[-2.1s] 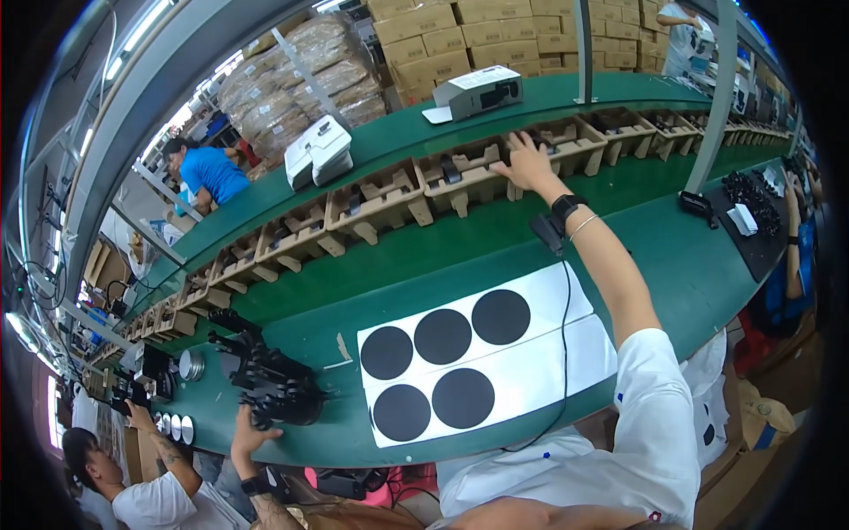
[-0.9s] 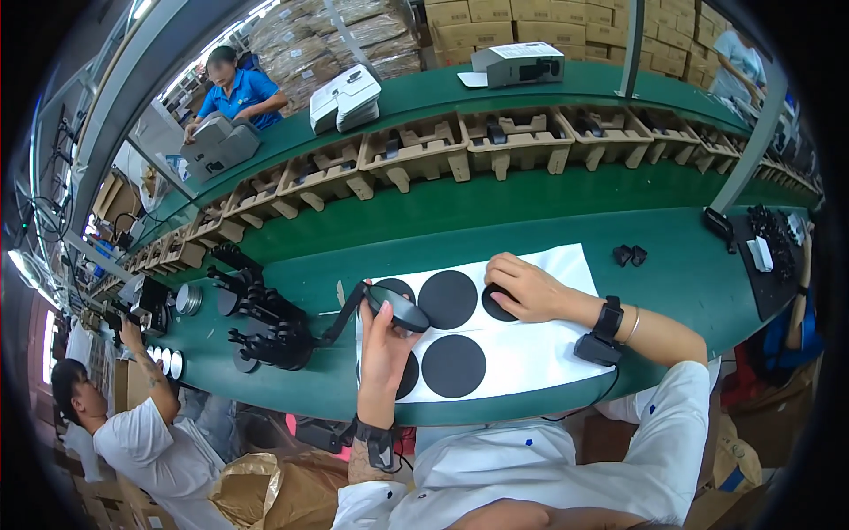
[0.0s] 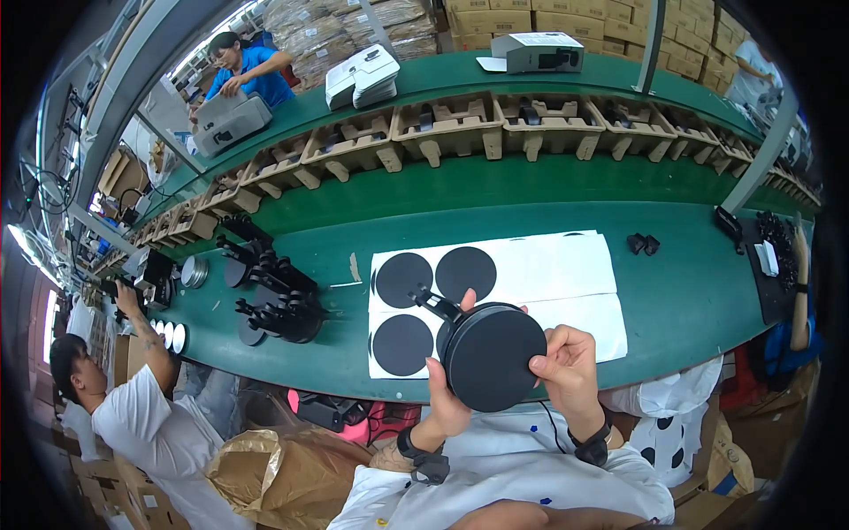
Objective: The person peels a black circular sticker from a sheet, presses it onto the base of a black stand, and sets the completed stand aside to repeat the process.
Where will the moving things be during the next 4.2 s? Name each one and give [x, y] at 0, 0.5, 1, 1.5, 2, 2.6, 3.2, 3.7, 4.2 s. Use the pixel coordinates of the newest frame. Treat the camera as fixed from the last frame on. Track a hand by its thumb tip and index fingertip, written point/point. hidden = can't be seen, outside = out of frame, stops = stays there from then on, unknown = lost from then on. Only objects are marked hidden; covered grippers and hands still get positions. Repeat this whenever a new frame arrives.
black stand with round base: [486, 352] [468, 355] [446, 357] [435, 336] [576, 254] [695, 230] stops
black stand with round base: hidden hidden hidden hidden hidden [244, 333] [219, 344] [346, 347] [347, 350]
black circular sticker: [497, 359] [487, 359] [468, 360] [450, 335] [577, 257] hidden hidden hidden hidden
black circular sticker: [444, 339] [444, 339] [444, 339] [444, 339] [444, 339] [444, 339] [444, 339] [407, 329] [408, 334]
left hand: [422, 354]/[462, 294] [409, 366]/[446, 298] [438, 393]/[425, 308] [428, 362]/[407, 297] [436, 388]/[434, 334] [250, 335]/[234, 313] [199, 352]/[202, 323] [315, 338]/[342, 310] [317, 341]/[344, 315]
right hand: [530, 362]/[545, 360] [512, 363]/[526, 364] [480, 359]/[502, 355] [464, 372]/[463, 363] [600, 279]/[613, 267] [586, 279]/[584, 281] [430, 322]/[422, 309] [408, 345]/[394, 323] [409, 348]/[395, 327]

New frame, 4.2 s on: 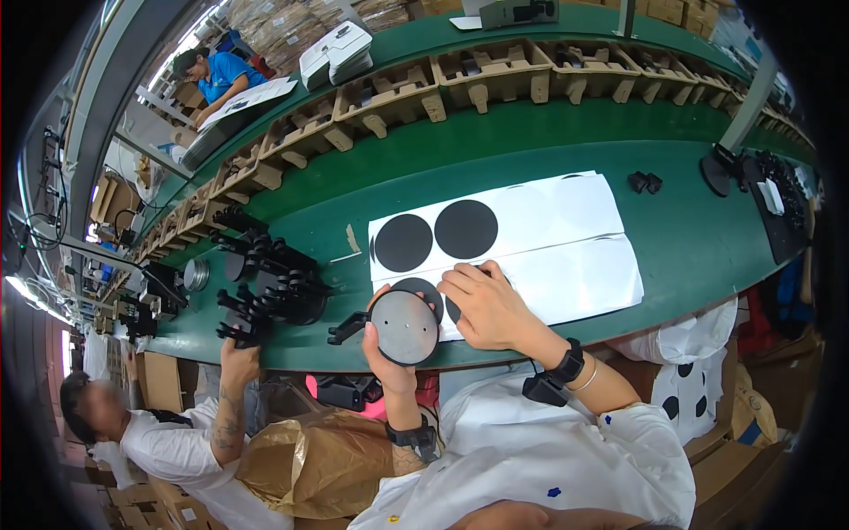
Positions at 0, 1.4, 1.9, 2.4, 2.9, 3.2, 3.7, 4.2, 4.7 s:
black stand with round base: [399, 327] [455, 347] [454, 354] [460, 349] [454, 334] [508, 301] [719, 172] [702, 170] [702, 170]
black stand with round base: hidden hidden hidden hidden hidden hidden hidden [251, 315] [275, 360]
black circular sticker: [464, 299] [476, 332] [476, 338] [476, 341] [463, 329] [507, 299] hidden hidden hidden
left hand: [365, 323]/[387, 288] [379, 366]/[436, 270] [392, 379]/[441, 276] [437, 379]/[441, 283] [428, 359]/[417, 282] [502, 337]/[485, 263] [240, 330]/[217, 330] [266, 329]/[239, 296] [303, 358]/[261, 335]
right hand: [467, 315]/[448, 293] [520, 330]/[532, 329] [517, 337]/[533, 337] [516, 336]/[533, 335] [526, 307]/[545, 294] [543, 315]/[545, 299] [708, 190]/[704, 186] [599, 239]/[593, 227] [409, 311]/[385, 289]

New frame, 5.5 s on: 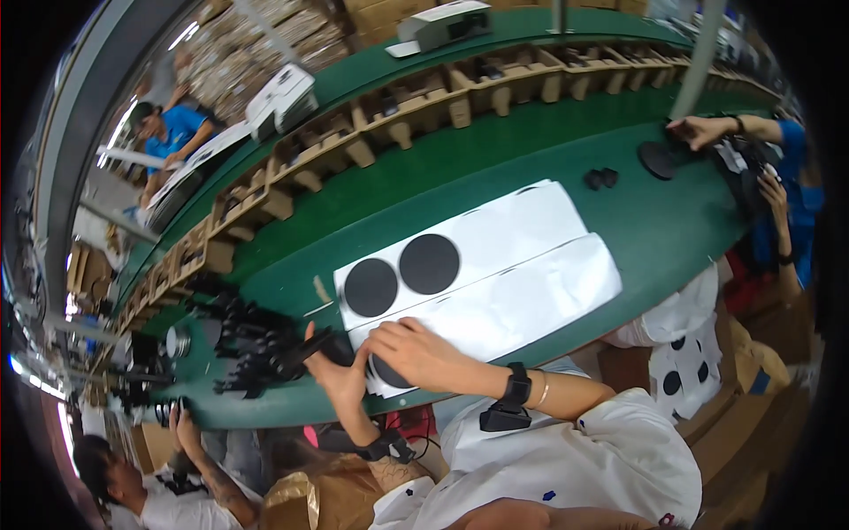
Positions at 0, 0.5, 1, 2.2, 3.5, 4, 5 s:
black stand with round base: [328, 348] [311, 381] [425, 402] [437, 399] [587, 28] hidden hidden
black stand with round base: hidden hidden hidden hidden hidden [233, 380] [331, 339]
black circular sticker: [393, 367] [483, 299] [449, 370] [453, 375] hidden hidden hidden
black circular sticker: [428, 264] [428, 264] [428, 264] [428, 264] [428, 264] [428, 264] [406, 286]
left hand: [365, 345]/[311, 325] [350, 373]/[293, 343] [351, 443]/[379, 325] [434, 445]/[385, 335] [234, 401]/[211, 399] [241, 401]/[221, 376] [320, 344]/[326, 310]
right hand: [399, 358]/[373, 342] [513, 285]/[522, 288] [485, 381]/[503, 372] [484, 380]/[500, 371] [602, 28]/[597, 13] [578, 60]/[588, 55] [399, 279]/[379, 279]

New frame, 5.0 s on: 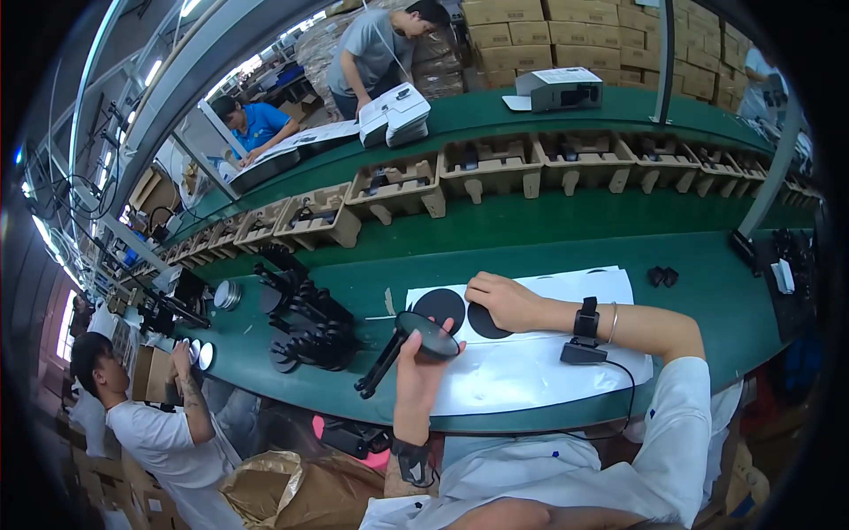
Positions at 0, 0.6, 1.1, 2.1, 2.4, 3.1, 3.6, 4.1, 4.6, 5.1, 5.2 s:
black stand with round base: [422, 338] [424, 347] [498, 417] [513, 414] [520, 399] [627, 260] [678, 137] hidden hidden hidden hidden
black stand with round base: hidden hidden hidden hidden hidden hidden hidden [310, 325] [262, 367] [434, 298] [432, 287]
black circular sticker: [488, 317] [608, 340] [512, 412] [523, 408] [520, 393] [621, 261] hidden hidden hidden hidden hidden
black circular sticker: [439, 307] [439, 307] [439, 307] [439, 307] [439, 307] [439, 307] [439, 307] [439, 307] [439, 307] [477, 320] [473, 323]
white sticker backing sheet: [524, 297] [524, 297] [524, 297] [524, 297] [524, 297] [524, 297] [524, 297] [524, 297] [546, 324] [543, 315] [543, 315]
left hand: [415, 337]/[422, 313] [396, 351]/[425, 317] [439, 439]/[474, 368] [509, 442]/[493, 377] [496, 422]/[503, 359] [625, 377]/[612, 318] [295, 348]/[273, 327] [313, 341]/[305, 315] [274, 368]/[249, 352] [456, 314]/[425, 269] [456, 307]/[425, 267]
right hand: [489, 308]/[472, 302] [623, 345]/[642, 339] [542, 429]/[560, 429] [550, 412]/[567, 409] [555, 420]/[576, 408] [661, 257]/[661, 243] [681, 123]/[682, 120] [668, 158]/[680, 146] [607, 346]/[595, 330] [506, 318]/[491, 310] [487, 315]/[475, 307]

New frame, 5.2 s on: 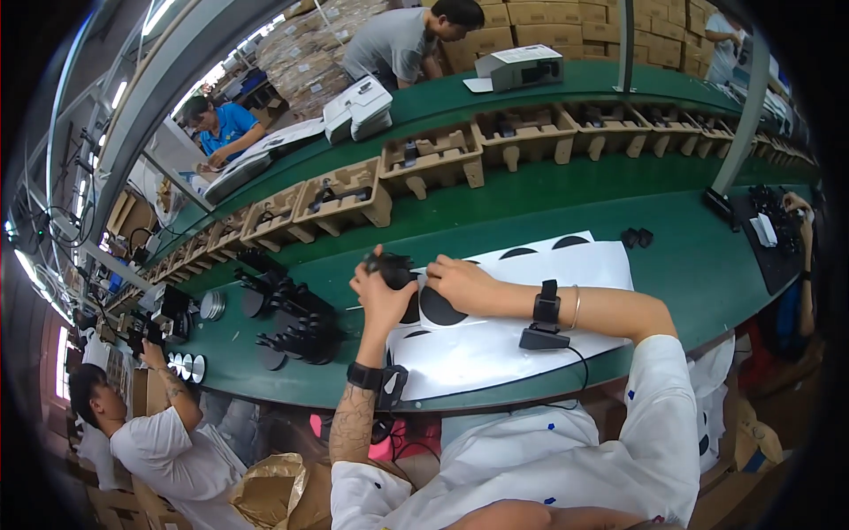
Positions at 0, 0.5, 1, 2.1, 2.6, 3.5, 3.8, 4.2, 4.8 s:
black stand with round base: [390, 270] [381, 267] [350, 288] [329, 376] [323, 374] [591, 330] [751, 226] [776, 271] [776, 271]
black circular sticker: [442, 302] [438, 302] [522, 344] [441, 362] [428, 364] [510, 347] [726, 233] hidden hidden
white sticker backing sheet: [497, 358] [497, 358] [497, 358] [497, 358] [497, 358] [497, 358] [497, 358] [497, 358] [525, 329]
left hand: [415, 287]/[381, 252] [406, 288]/[373, 258] [382, 301]/[355, 267] [306, 385]/[336, 330] [323, 392]/[327, 331] [578, 385]/[566, 323] [514, 328]/[424, 307] [327, 339]/[283, 312] [306, 346]/[286, 330]
right hand: [445, 291]/[432, 285] [425, 289]/[414, 283] [510, 350]/[512, 348] [401, 382]/[419, 378] [390, 377]/[404, 376] [608, 343]/[607, 328] [751, 249]/[753, 248] [740, 258]/[743, 267] [659, 299]/[662, 275]

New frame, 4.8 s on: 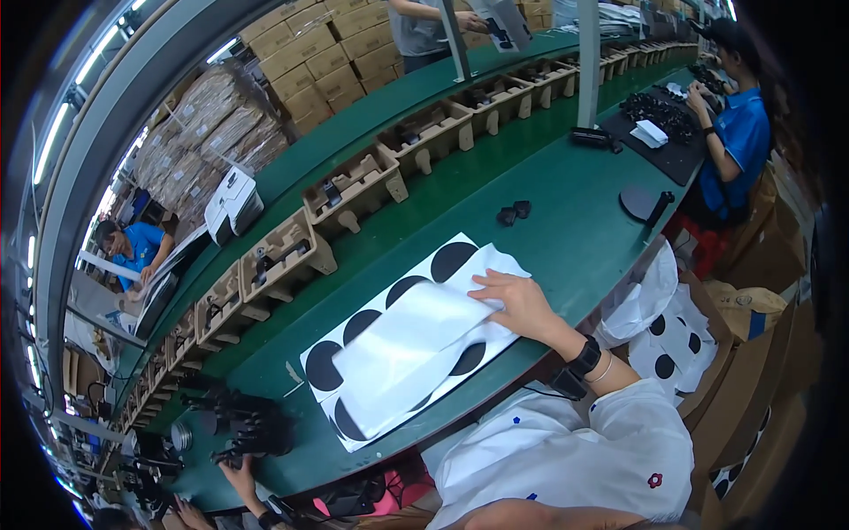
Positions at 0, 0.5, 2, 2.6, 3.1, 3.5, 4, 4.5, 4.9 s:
black stand with round base: [232, 456] [255, 498] [357, 394] [357, 419] [339, 431] [339, 434] [337, 441] stops
black circular sticker: hidden [499, 306] [494, 323] [418, 391] [411, 403] [409, 409] [406, 415] [399, 417] [386, 417]
white sticker backing sheet: [414, 327] [635, 283] hidden hidden hidden hidden hidden hidden hidden
white sticker backing sheet: [419, 364] [618, 298] hidden hidden hidden hidden hidden hidden hidden
left hand: [247, 458]/[229, 451] [243, 489]/[237, 471] [335, 408]/[328, 377] [319, 450]/[326, 390] [306, 462]/[315, 400] [330, 455]/[313, 405] [334, 467]/[304, 422] [333, 471]/[301, 427] [313, 456]/[311, 412]
right hand: [483, 311]/[476, 288] [633, 299]/[642, 282] [475, 321]/[461, 311] [399, 404]/[412, 397] [379, 418]/[391, 412] [373, 422]/[383, 419] [372, 426]/[380, 423] [371, 429]/[378, 425] [350, 428]/[351, 409]

